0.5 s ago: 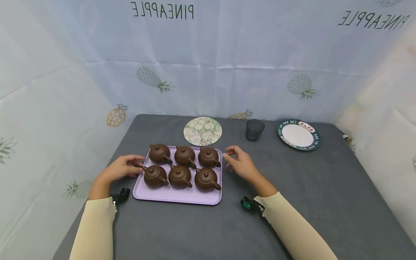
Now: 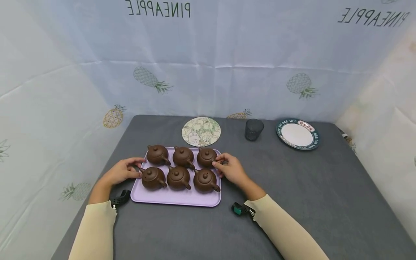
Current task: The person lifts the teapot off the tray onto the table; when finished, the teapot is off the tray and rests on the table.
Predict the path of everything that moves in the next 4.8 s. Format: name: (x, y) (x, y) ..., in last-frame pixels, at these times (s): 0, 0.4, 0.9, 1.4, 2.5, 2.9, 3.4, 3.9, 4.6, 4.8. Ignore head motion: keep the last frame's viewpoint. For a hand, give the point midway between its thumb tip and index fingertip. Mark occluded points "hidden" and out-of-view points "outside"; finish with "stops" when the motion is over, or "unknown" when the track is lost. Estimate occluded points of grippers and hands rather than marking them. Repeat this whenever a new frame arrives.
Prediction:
brown clay teapot: (207, 157) (207, 158) (212, 155) (229, 153) (241, 155) stops
brown clay teapot: (205, 181) (205, 181) (205, 181) (205, 181) (205, 181) (205, 181) (205, 181) (205, 181) (207, 178) (213, 171)
right hand: (214, 163) (217, 162) (223, 159) (241, 158) (253, 160) (254, 159) (222, 180) (214, 189) (221, 183) (227, 177)

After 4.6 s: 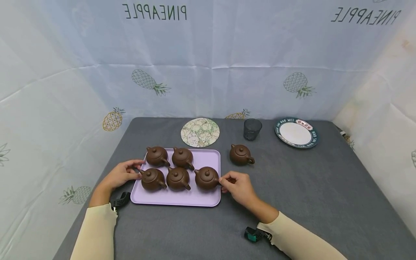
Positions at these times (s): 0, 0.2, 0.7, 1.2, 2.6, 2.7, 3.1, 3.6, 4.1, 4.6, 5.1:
brown clay teapot: (207, 178) (212, 171) (240, 149) (263, 145) (264, 155) stops
brown clay teapot: (183, 157) (183, 157) (183, 157) (183, 157) (183, 157) (183, 157) (183, 157) (183, 157) (183, 157) (183, 157) (191, 150)
right hand: (220, 183) (226, 176) (255, 155) (279, 151) (278, 154) (274, 152) (238, 150) (201, 157) (188, 166) (189, 167) (201, 159)

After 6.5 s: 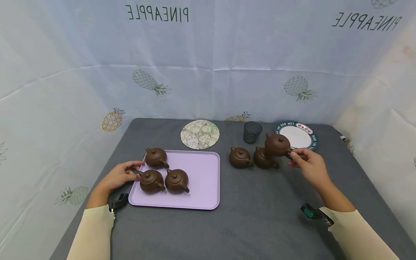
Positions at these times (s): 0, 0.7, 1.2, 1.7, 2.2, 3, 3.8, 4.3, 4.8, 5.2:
brown clay teapot: (278, 145) (291, 156) stops
brown clay teapot: (177, 181) (177, 181) (177, 181) (177, 181) (177, 181) (177, 181) (177, 181) (176, 181) (177, 183) (189, 179)
right hand: (294, 155) (308, 166) (307, 166) (307, 164) (286, 153) (209, 170) (185, 189) (185, 190) (190, 188) (204, 185)

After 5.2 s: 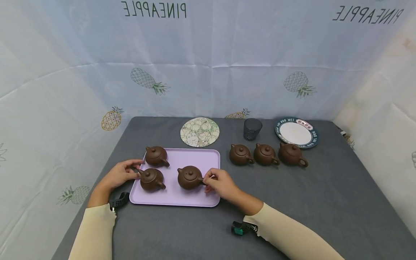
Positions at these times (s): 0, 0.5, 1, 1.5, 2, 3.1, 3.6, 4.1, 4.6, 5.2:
brown clay teapot: (190, 177) (214, 174) (234, 175) (239, 178) stops
brown clay teapot: (156, 155) (156, 155) (156, 155) (156, 155) (156, 155) (156, 155) (156, 155) (156, 155) (157, 157) (168, 156)
right hand: (204, 183) (229, 180) (249, 183) (255, 186) (253, 186) (198, 163) (169, 162) (162, 164) (164, 164) (177, 163)

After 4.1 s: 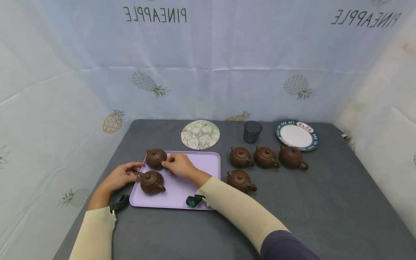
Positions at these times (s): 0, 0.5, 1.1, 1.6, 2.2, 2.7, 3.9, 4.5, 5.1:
brown clay teapot: (156, 159) (157, 159) (168, 158) (191, 157) (229, 154) (252, 161) (268, 180) stops
right hand: (162, 166) (165, 167) (177, 165) (203, 165) (244, 162) (268, 171) (284, 190) (285, 190) (279, 175)

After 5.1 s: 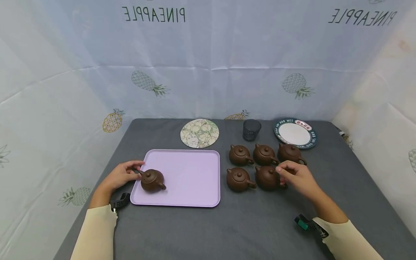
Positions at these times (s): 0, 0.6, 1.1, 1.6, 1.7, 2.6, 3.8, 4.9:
brown clay teapot: (152, 180) (152, 180) (152, 180) (152, 180) (152, 180) (157, 180) (223, 162) (290, 168)
right hand: (278, 172) (222, 178) (176, 188) (159, 191) (159, 192) (165, 187) (239, 168) (310, 177)

